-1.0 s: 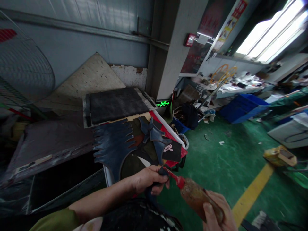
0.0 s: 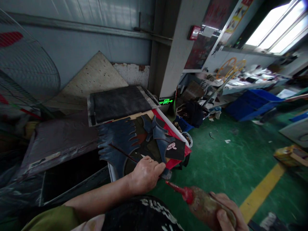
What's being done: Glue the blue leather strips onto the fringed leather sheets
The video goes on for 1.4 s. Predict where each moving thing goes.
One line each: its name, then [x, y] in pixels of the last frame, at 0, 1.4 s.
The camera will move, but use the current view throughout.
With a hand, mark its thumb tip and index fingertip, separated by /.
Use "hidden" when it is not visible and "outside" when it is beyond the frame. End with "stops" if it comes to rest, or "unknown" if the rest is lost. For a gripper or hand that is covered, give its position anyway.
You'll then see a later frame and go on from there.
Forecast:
glue bottle with red nozzle: [206, 205] [197, 195]
left hand: [159, 173]/[164, 170] [152, 173]/[158, 169]
right hand: [217, 210]/[215, 202] [206, 193]/[205, 190]

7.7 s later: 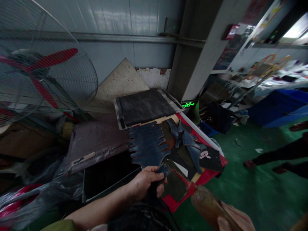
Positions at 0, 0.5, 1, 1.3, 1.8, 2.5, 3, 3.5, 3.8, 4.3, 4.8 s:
glue bottle with red nozzle: hidden [198, 199] [179, 177] [169, 176] [172, 169] [168, 167] [167, 167] [176, 170] [166, 173] [176, 196] [161, 187]
curved blue leather strip: [159, 176] [156, 174] [138, 156] [134, 156] [137, 153] [137, 148] [140, 148] [145, 151] [149, 156] [163, 174] [159, 175]
left hand: [165, 174]/[165, 181] [160, 173]/[161, 181] [135, 157]/[144, 154] [130, 153]/[139, 149] [131, 150]/[140, 146] [132, 144]/[141, 140] [137, 143]/[146, 140] [159, 136]/[161, 140] [179, 142]/[181, 146] [152, 167]/[154, 176] unknown

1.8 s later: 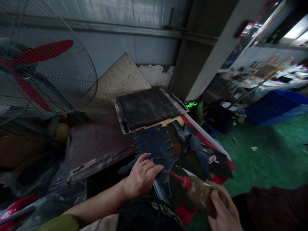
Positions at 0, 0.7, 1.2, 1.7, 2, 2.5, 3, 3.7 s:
glue bottle with red nozzle: [202, 194] [193, 187] [192, 188] [204, 192] [192, 196] [206, 224] [182, 207] [173, 182]
curved blue leather strip: [162, 178] [160, 170] [163, 169] [167, 171] [174, 178] [186, 195] [175, 190] [167, 185]
left hand: [154, 173]/[165, 168] [152, 164]/[163, 159] [158, 161]/[168, 158] [182, 152]/[183, 157] [211, 163]/[210, 166] [174, 188]/[174, 195] unknown
right hand: [212, 191]/[208, 186] [202, 182]/[199, 179] [200, 184]/[196, 181] [212, 191]/[209, 182] [195, 188]/[191, 174] [214, 213]/[202, 194] [187, 196]/[182, 187] [177, 174]/[175, 174]

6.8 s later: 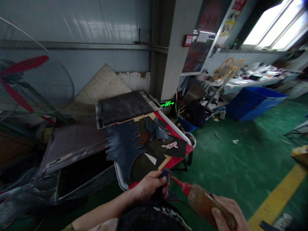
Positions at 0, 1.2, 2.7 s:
glue bottle with red nozzle: hidden [198, 191] [206, 204]
left hand: [168, 177]/[167, 183] [165, 172]/[164, 179] [163, 181]/[171, 176]

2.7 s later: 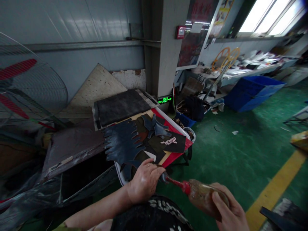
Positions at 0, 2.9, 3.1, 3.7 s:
glue bottle with red nozzle: [203, 196] hidden [220, 213] [217, 181]
curved blue leather strip: [159, 176] [190, 182] [187, 179] [194, 166]
left hand: [159, 177]/[168, 171] [193, 151]/[192, 151] [170, 147]/[171, 147] [175, 195]/[176, 181]

